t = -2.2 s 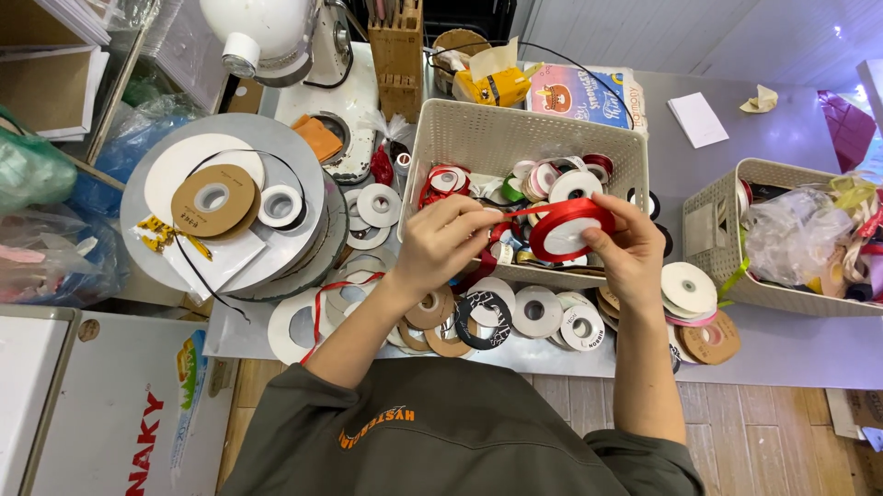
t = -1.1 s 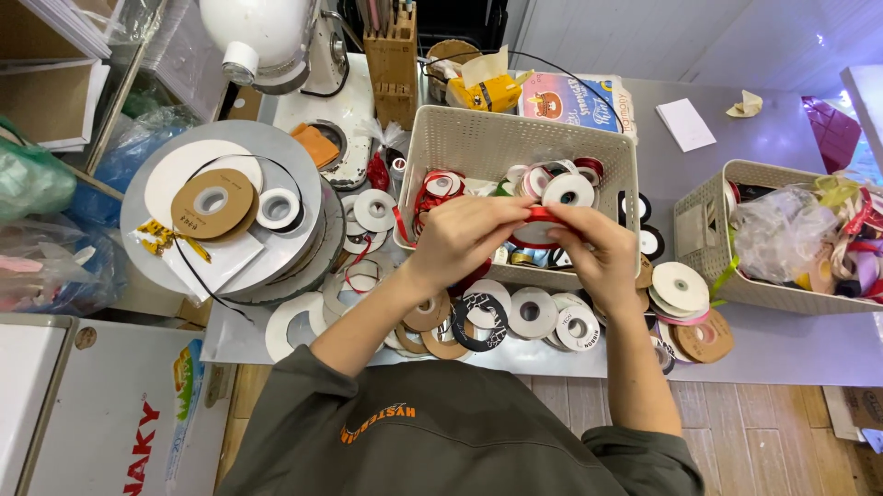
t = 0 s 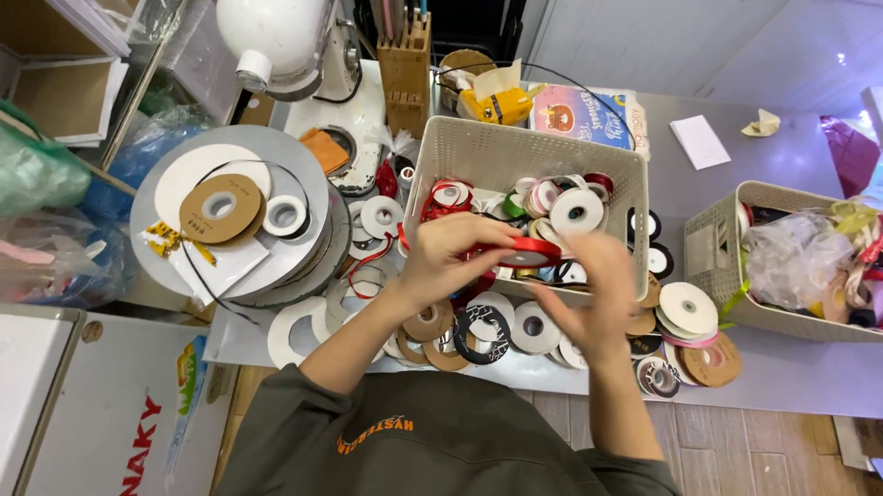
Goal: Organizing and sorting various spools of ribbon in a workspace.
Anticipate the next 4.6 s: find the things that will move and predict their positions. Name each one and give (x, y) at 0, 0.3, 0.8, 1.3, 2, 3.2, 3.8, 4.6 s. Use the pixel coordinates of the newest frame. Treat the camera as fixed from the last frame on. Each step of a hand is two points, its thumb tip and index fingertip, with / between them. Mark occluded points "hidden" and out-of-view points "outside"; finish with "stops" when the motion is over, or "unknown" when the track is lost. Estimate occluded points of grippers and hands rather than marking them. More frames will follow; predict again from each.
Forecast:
red satin ribbon spool: (526, 254) (553, 249) (517, 254) (522, 253) (509, 267) (508, 274) (533, 240) (518, 247)
left hand: (502, 253)/(507, 239) (510, 254)/(507, 240) (495, 252)/(497, 240) (501, 256)/(502, 241) (496, 265)/(515, 247) (501, 264)/(506, 248) (499, 252)/(490, 247) (496, 245)/(504, 225)
right hand: (555, 299)/(587, 271) (549, 253)/(559, 243) (511, 271)/(515, 254) (522, 269)/(535, 235) (530, 265)/(532, 246) (521, 269)/(526, 246) (542, 250)/(562, 227) (536, 252)/(542, 234)

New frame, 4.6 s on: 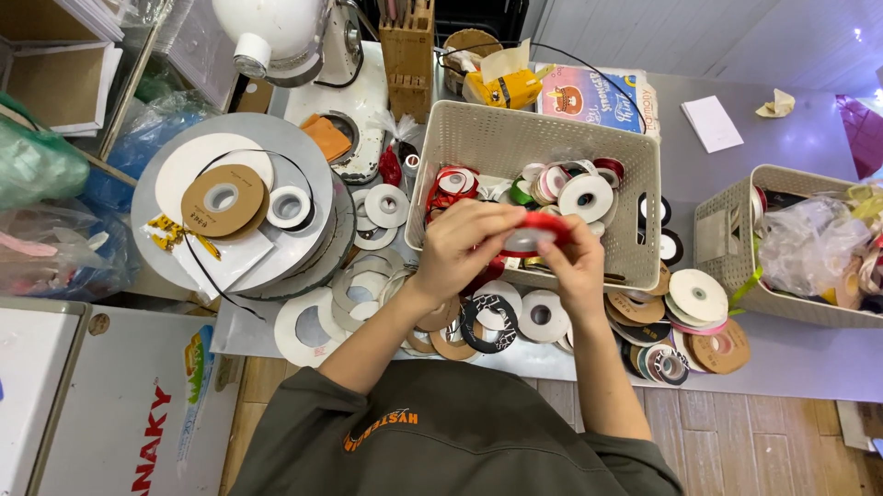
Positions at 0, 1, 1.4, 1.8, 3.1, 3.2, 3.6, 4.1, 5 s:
red satin ribbon spool: (530, 234) (522, 236) (546, 226) (501, 267) outside outside outside outside outside
left hand: (508, 233)/(517, 212) (503, 231)/(510, 209) (502, 239)/(517, 221) (481, 267)/(493, 267) outside outside outside outside outside
right hand: (548, 240)/(554, 221) (527, 246)/(537, 229) (562, 226)/(546, 210) (513, 251)/(493, 244) (46, 478)/outside outside outside (38, 405)/(53, 407) outside

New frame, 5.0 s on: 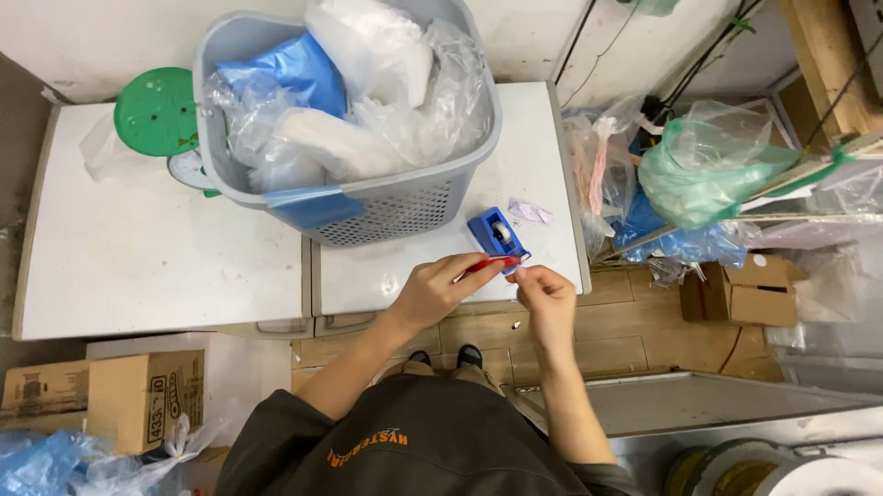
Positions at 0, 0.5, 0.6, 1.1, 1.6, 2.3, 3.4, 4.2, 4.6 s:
red satin ribbon spool: (494, 265) (507, 285) (523, 299) (646, 395) outside outside outside outside outside
left hand: (477, 274)/(497, 260) (486, 294)/(510, 282) (504, 302)/(523, 283) (609, 375)/(643, 369) outside outside outside outside outside
right hand: (523, 271)/(517, 279) (525, 281)/(521, 300) (542, 281)/(560, 295) (641, 367)/(658, 371) outside outside outside outside outside

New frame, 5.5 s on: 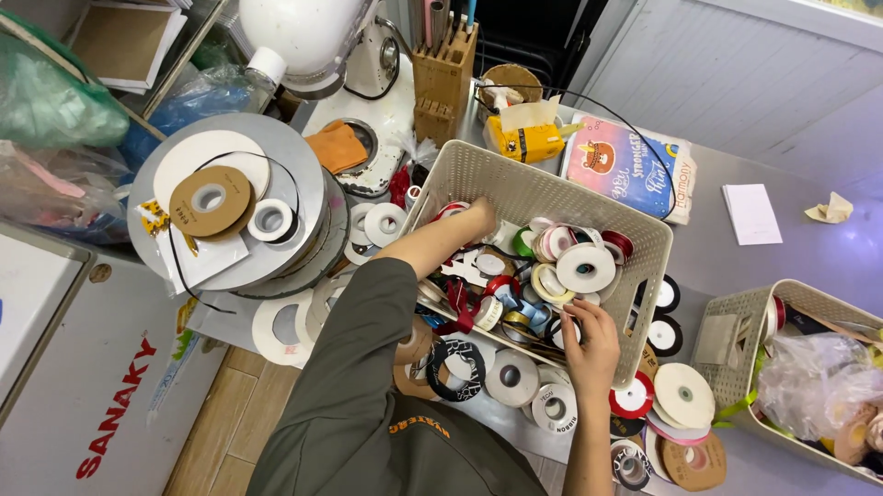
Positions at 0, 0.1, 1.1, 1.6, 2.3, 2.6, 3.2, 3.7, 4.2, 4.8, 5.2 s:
red satin ribbon spool: (453, 214) (452, 216) (564, 324) (553, 319) (554, 326) (554, 325) (589, 306) (614, 299) (565, 318) (557, 322) (594, 303)
left hand: (472, 243)/(480, 232) (474, 243)/(482, 233) (528, 311)/(552, 317) (536, 366)/(572, 263) (540, 324)/(571, 284) (544, 316)/(572, 280) (553, 293)/(566, 253) (542, 302)/(552, 263) (554, 305)/(569, 282) (549, 317)/(563, 300) (547, 303)/(559, 275)
right hand: (564, 316)/(569, 307) (567, 315)/(572, 306) (599, 352)/(598, 276) (577, 338)/(597, 291) (567, 367)/(597, 299) (565, 358)/(601, 293) (615, 315)/(633, 296) (645, 314)/(657, 300) (585, 326)/(596, 309) (570, 331)/(584, 307) (618, 315)/(624, 301)

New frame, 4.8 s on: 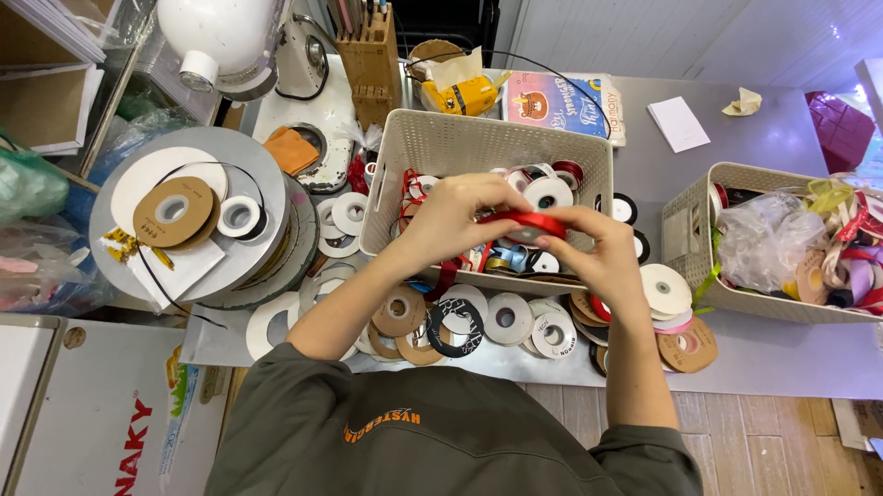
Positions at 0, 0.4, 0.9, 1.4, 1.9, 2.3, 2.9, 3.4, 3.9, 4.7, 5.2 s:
red satin ribbon spool: (524, 229) (554, 203) (553, 212) (516, 222) (561, 194) (549, 214) (559, 216) (540, 209) (538, 229) (557, 215) (553, 233)
left hand: (517, 227)/(525, 207) (512, 216)/(517, 188) (516, 206)/(517, 191) (521, 217)/(527, 205) (519, 212)/(512, 204) (516, 217)/(510, 202) (525, 223)/(522, 204) (518, 210)/(514, 190) (527, 234)/(537, 218) (520, 218)/(520, 200) (510, 229)/(522, 215)
right hand: (541, 240)/(548, 215) (581, 216)/(583, 203) (560, 215)/(567, 205) (526, 227)/(532, 206) (564, 205)/(578, 185) (552, 220)/(571, 186) (574, 214)/(592, 197) (557, 216)/(560, 202) (547, 236)/(552, 217) (575, 224)/(591, 213) (571, 230)/(574, 211)

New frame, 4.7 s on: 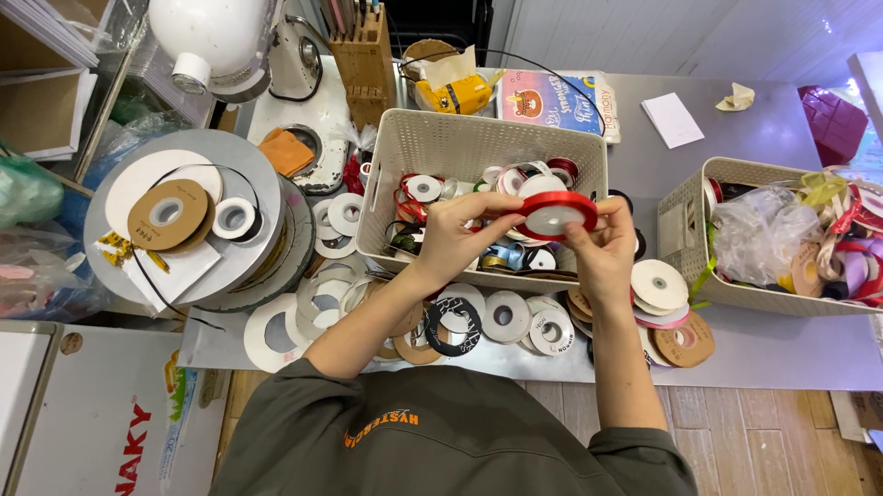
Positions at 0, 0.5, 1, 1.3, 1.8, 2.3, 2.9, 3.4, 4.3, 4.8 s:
red satin ribbon spool: (555, 216) (551, 234) (624, 204) (768, 182) (790, 196) (810, 208) (563, 255) (564, 256) (539, 223) (533, 230)
left hand: (517, 219)/(517, 202) (507, 230)/(520, 216) (510, 214)/(513, 203) (456, 175)/(454, 167) (355, 108)/(354, 104) (393, 194)/(404, 170) (557, 252)/(557, 235) (531, 247)/(541, 234) (514, 225)/(526, 198) (509, 228)/(521, 209)
right hand: (573, 225)/(589, 214) (568, 231)/(572, 212) (650, 209)/(669, 197) (796, 195)/(813, 185) outside (833, 217)/(843, 206) (560, 248)/(564, 230) (567, 250)/(573, 219) (578, 225)/(580, 190) (564, 237)/(568, 204)

